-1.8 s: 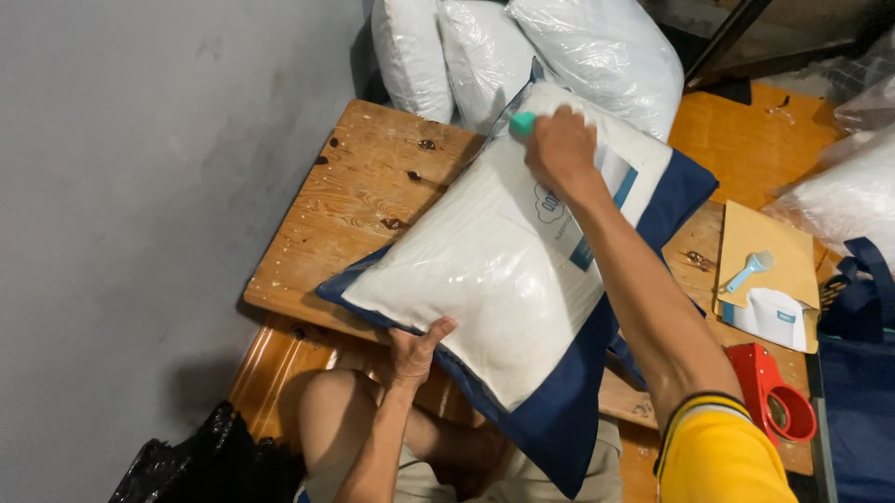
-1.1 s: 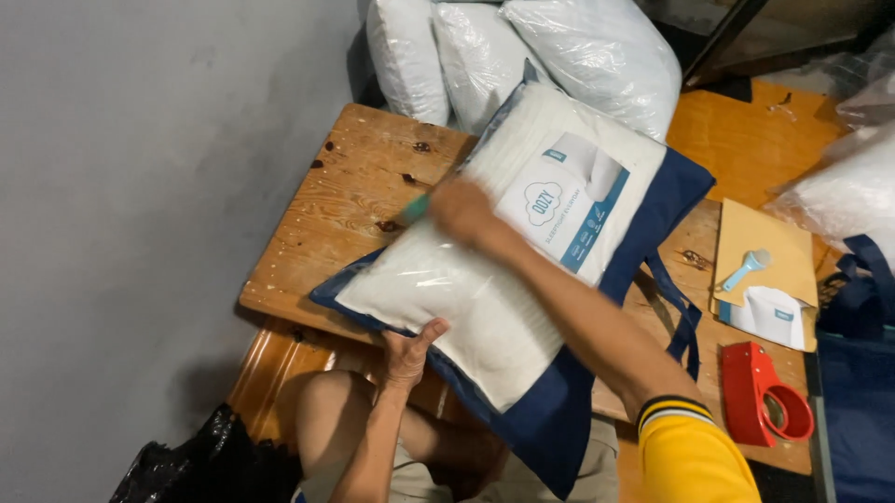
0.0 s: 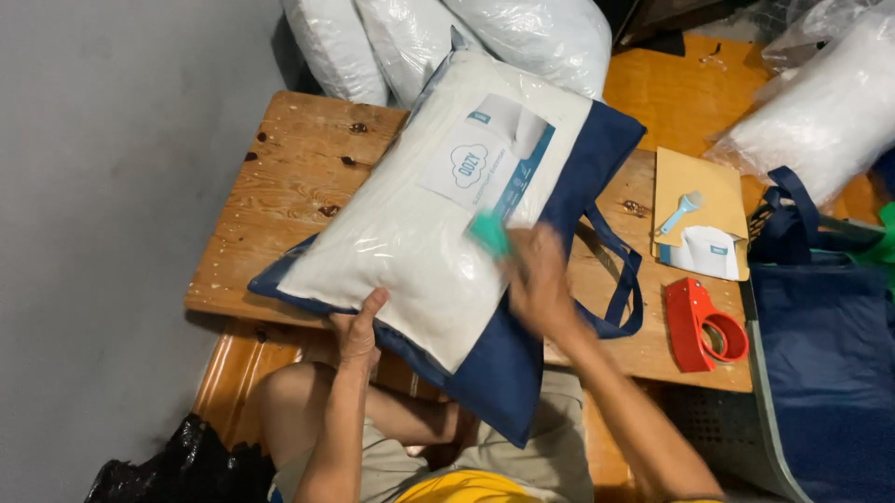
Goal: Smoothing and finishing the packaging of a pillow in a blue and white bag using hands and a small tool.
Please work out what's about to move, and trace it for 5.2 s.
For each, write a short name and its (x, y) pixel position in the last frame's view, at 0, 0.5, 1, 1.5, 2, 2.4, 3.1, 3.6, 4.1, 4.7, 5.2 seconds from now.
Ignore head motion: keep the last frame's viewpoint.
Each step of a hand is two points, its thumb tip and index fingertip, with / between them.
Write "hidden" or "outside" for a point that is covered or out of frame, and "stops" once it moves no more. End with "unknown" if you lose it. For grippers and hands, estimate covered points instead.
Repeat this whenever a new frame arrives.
pillow in blue and white bag: (454, 217) (457, 210) (450, 211) (450, 212) (461, 208) (454, 186) (452, 194) (472, 187) (462, 186) (452, 189) (451, 188)
teal block brush: (491, 233) (445, 253) (499, 461) (491, 405) (523, 292) (557, 190) (629, 227) (453, 302) (401, 385) (485, 278) (527, 281)
left hand: (390, 292)/(352, 272) (383, 264)/(352, 302) (375, 270)/(355, 300) (373, 272)/(356, 292) (308, 258)/(285, 269) (404, 336)/(379, 328) (439, 335)/(410, 335) (477, 194)/(483, 210) (455, 164)/(486, 210) (464, 196)/(482, 212) (482, 235)/(477, 215)
right hand: (505, 263)/(502, 237) (453, 281)/(449, 246) (506, 448)/(493, 441) (533, 403)/(482, 383) (528, 316)/(536, 287) (564, 211)/(574, 177) (616, 237)/(650, 214) (466, 315)/(452, 287) (419, 381)/(421, 371) (491, 313)/(489, 276) (525, 311)/(539, 280)

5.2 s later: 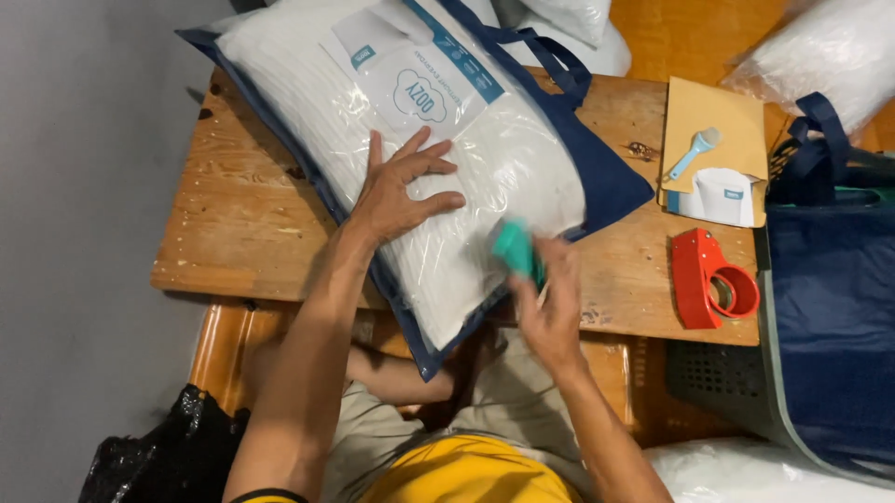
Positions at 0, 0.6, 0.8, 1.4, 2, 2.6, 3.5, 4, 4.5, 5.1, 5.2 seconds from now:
pillow in blue and white bag: (424, 147) (433, 143) (430, 138) (424, 140) (416, 140) (417, 143) (405, 150) (422, 143) (394, 167) (383, 170) (384, 169)
teal block brush: (516, 251) (508, 312) (443, 326) (472, 255) (637, 186) (505, 199) (388, 394) (433, 190) (499, 165) (484, 281) (465, 275)
left hand: (462, 201)/(457, 177) (423, 265)/(327, 234) (425, 318)/(400, 294) (403, 322)/(385, 339) (395, 322)/(379, 334) (397, 328)/(380, 331) (319, 345)/(357, 335) (363, 309)/(362, 329) (323, 226)/(279, 195) (386, 217)/(375, 179) (386, 217)/(375, 179)
right hand: (514, 285)/(529, 249) (507, 345)/(533, 304) (467, 340)/(472, 309) (498, 280)/(509, 242) (625, 200)/(661, 183) (513, 220)/(524, 213) (412, 401)/(389, 384) (472, 196)/(458, 181) (516, 192)/(523, 149) (507, 323)/(493, 286) (490, 313)/(479, 278)

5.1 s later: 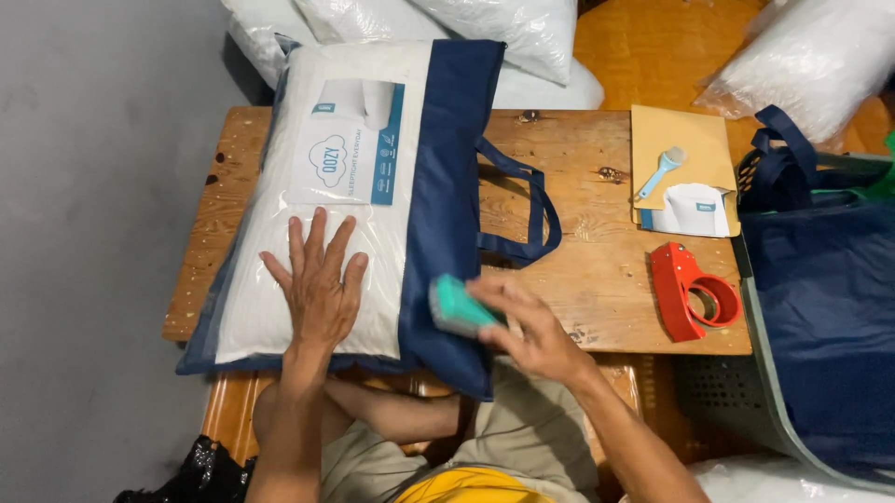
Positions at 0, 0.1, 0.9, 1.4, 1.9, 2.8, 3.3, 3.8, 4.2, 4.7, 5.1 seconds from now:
pillow in blue and white bag: (357, 212) (357, 211) (342, 215) (330, 208) (336, 190) (383, 188) (381, 185) (383, 181) (395, 181) (385, 187) (383, 186)
teal block brush: (460, 306) (443, 303) (453, 293) (421, 340) (569, 208) (628, 200) (592, 171) (594, 185) stops
small light blue brush: (661, 170) (661, 170) (661, 170) (661, 170) (661, 170) (661, 170) (661, 170) (671, 160) (650, 133) (462, 295) (468, 274)
left hand: (361, 254)/(350, 221) (361, 254)/(350, 221) (383, 329)/(337, 285) (334, 332)/(268, 324) (236, 287)/(203, 266) (264, 270)/(233, 245) (259, 269)/(227, 269) (237, 243)/(207, 253) (402, 265)/(390, 259) (456, 315)/(458, 316) (456, 319)/(454, 317)
right hand: (475, 342)/(459, 308) (459, 334)/(447, 303) (454, 313)/(464, 272) (420, 366)/(429, 325) (556, 231)/(568, 208) (620, 217)/(650, 188) (595, 183)/(604, 180) (649, 181)/(667, 182) (653, 174)/(658, 150) (491, 309)/(469, 295) (501, 290)/(475, 282)

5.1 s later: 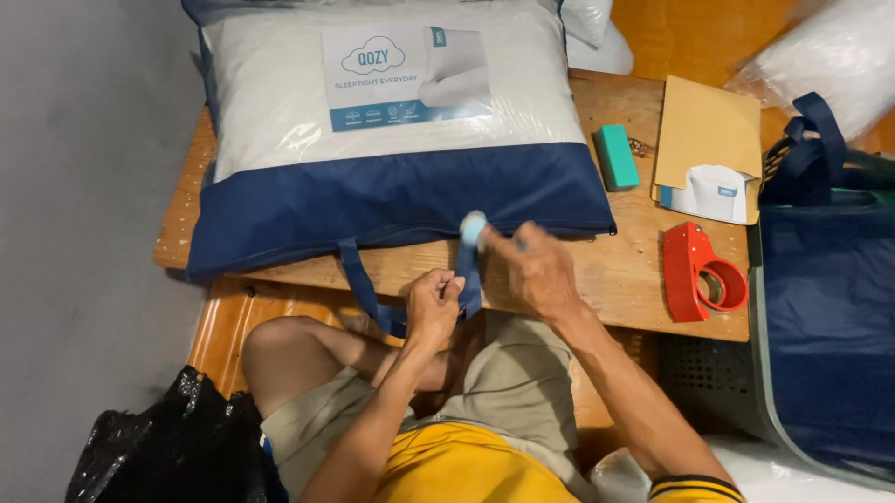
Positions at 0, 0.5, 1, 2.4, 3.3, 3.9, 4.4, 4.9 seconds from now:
small light blue brush: (480, 232) (488, 225) (435, 258) (345, 258) (536, 260) (517, 208) (527, 196) (495, 165)
left hand: (457, 278)/(455, 277) (459, 282)/(460, 279) (375, 276)/(358, 275) (353, 277)/(345, 259) (448, 225)/(454, 217) (447, 172)/(446, 174) (433, 173)/(434, 172) (329, 101)/(351, 95)
right hand: (512, 252)/(486, 241) (508, 256)/(488, 241) (464, 271)/(448, 251) (384, 265)/(365, 251) (534, 286)/(534, 264) (523, 236)/(509, 217) (527, 225)/(527, 198) (508, 194)/(509, 164)

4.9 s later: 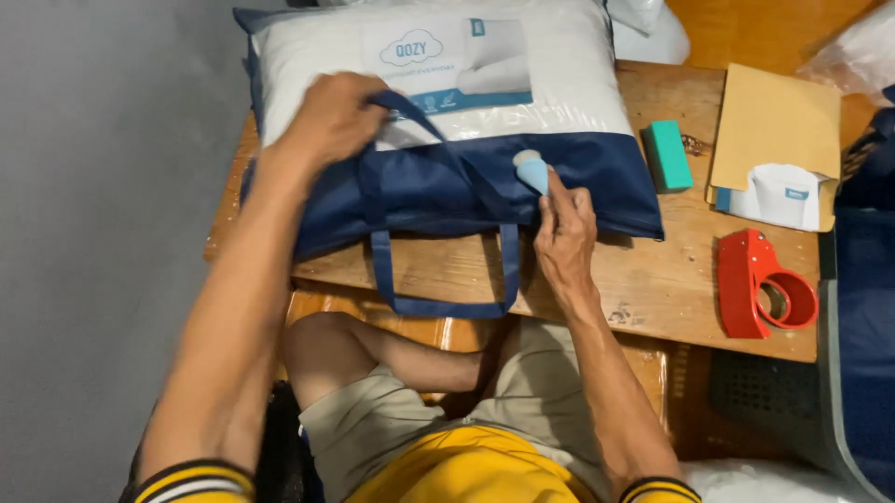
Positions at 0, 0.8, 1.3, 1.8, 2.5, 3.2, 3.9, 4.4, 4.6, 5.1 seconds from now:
pillow in blue and white bag: (441, 123) (432, 124) (436, 122) (457, 68) (455, 79) stops
small light blue brush: (534, 175) (451, 227) (601, 183) (587, 145) (489, 278) (502, 238) (504, 246) (493, 258) (467, 289) (475, 280)
left hand: (366, 109)/(387, 101) (409, 89)/(411, 140) (306, 210)/(288, 191) (369, 149)/(299, 132) (477, 286)/(487, 293) (474, 289)/(482, 295) (483, 232)/(496, 228) (500, 227)/(510, 228) (501, 228)/(511, 221) (499, 252)/(510, 223)
right hand: (548, 200)/(550, 169) (468, 243)/(459, 227) (606, 210)/(609, 181) (595, 166)/(600, 140) (508, 287)/(493, 267) (512, 259)/(501, 238) (516, 260)/(506, 245) (505, 278)/(495, 259) (486, 306)/(472, 287) (488, 302)/(481, 289)

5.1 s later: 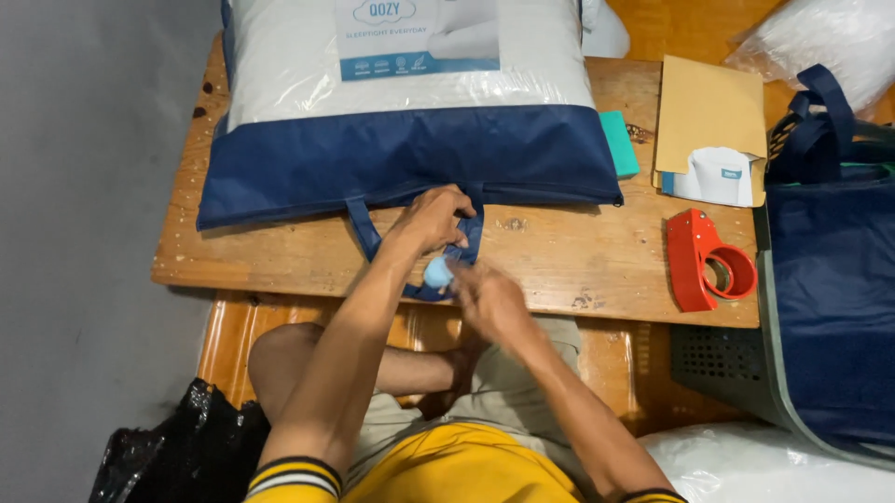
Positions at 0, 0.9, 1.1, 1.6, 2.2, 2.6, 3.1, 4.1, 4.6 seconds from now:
pillow in blue and white bag: (408, 80) (394, 81) (389, 88) (391, 84) stops
small light blue brush: (442, 274) (373, 263) (361, 258) (350, 240) (365, 246) (362, 256) (385, 283) (390, 251) (359, 222)
left hand: (463, 245)/(473, 216) (370, 277)/(361, 274) (370, 281)/(368, 279) (372, 280)/(370, 279) (323, 235)/(345, 252) (361, 232)/(357, 234) (344, 227)/(340, 225) (404, 277)/(348, 215) (399, 273)/(337, 206)
right hand: (456, 295)/(448, 283) (388, 268)/(374, 255) (378, 255)/(362, 248) (369, 247)/(355, 237) (377, 249)/(364, 237) (374, 260)/(365, 249) (399, 287)/(406, 282) (396, 247)/(397, 246) (368, 226)/(362, 219)

